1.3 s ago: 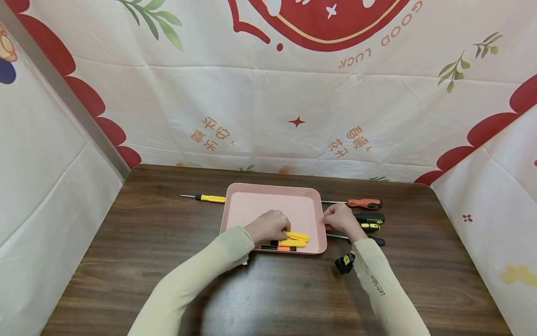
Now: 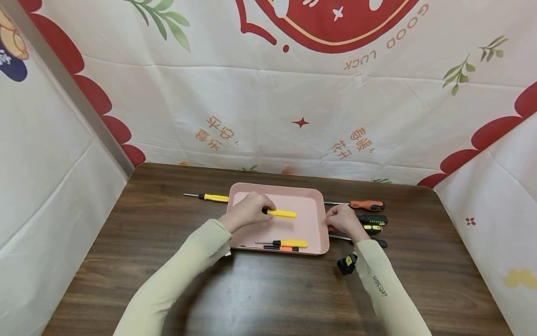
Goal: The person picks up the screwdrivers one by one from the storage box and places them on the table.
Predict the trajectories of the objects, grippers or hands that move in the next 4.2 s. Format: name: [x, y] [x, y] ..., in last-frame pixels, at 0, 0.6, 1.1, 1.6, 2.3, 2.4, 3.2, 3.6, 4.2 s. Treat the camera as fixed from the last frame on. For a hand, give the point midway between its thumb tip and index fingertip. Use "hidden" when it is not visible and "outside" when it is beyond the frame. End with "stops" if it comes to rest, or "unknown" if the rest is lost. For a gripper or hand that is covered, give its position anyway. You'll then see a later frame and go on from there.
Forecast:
yellow-handled screwdriver: [270, 212] [252, 205] [226, 200] [213, 201] [197, 201] [196, 203] [202, 206] stops
left hand: [283, 215] [265, 207] [240, 200] [227, 201] [210, 201] [209, 203] [215, 207] stops

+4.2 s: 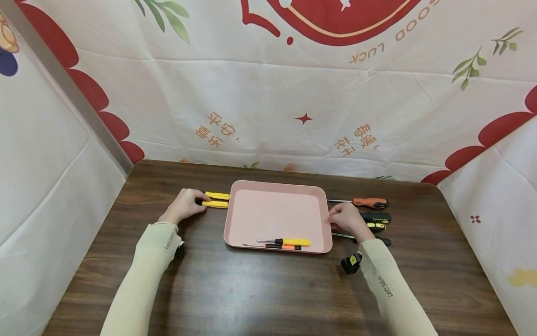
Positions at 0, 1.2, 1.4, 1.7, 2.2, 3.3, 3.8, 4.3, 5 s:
left hand: [217, 204] [217, 203] [218, 203] [218, 203] [223, 199] [264, 196] [280, 200] [293, 214] [298, 231]

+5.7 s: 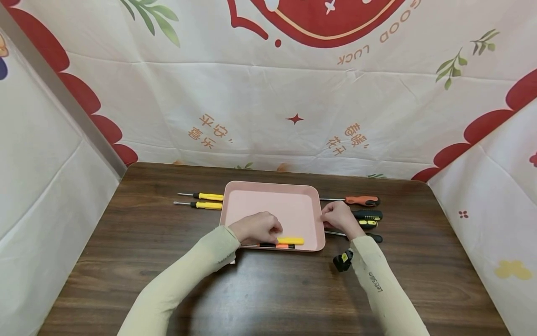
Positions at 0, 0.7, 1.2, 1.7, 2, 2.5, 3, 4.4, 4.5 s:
yellow-handled screwdriver: [278, 241] [277, 240] [279, 239] [278, 238] [278, 235] [277, 233] [271, 227] [233, 207] [230, 207]
left hand: [288, 239] [287, 242] [288, 241] [287, 240] [287, 237] [286, 236] [281, 228] [242, 208] [240, 209]

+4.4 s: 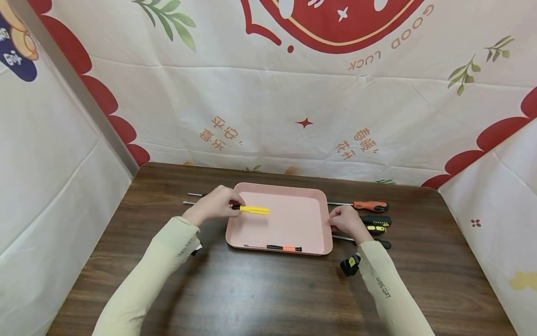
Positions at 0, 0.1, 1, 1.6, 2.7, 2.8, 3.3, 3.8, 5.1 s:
yellow-handled screwdriver: [242, 208] [239, 208] [217, 208] [204, 207] [204, 212] stops
left hand: [251, 210] [248, 210] [226, 209] [214, 208] [214, 213] stops

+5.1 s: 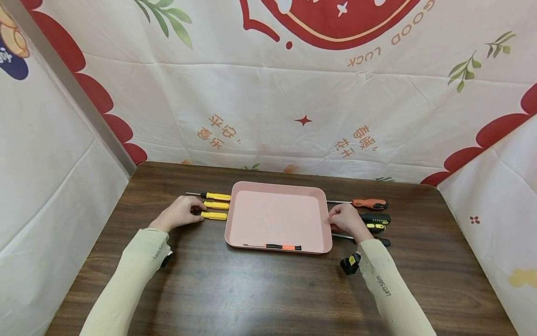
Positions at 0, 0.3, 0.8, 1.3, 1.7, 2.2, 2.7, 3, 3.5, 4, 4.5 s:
left hand: [213, 215] [215, 215] [213, 213] [213, 215] [214, 214] [224, 208] [246, 204] [263, 212] [284, 219] [294, 230] [289, 238]

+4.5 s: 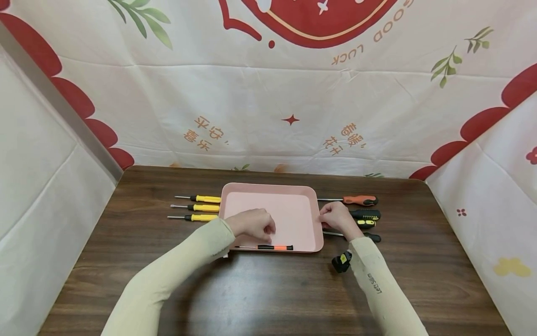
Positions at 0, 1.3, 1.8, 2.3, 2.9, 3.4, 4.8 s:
small black and orange screwdriver: [264, 247] [265, 247] [265, 246] [265, 243] [264, 234] [252, 222] [201, 218]
left hand: [280, 238] [271, 245] [269, 244] [270, 242] [269, 233] [258, 223] [208, 219]

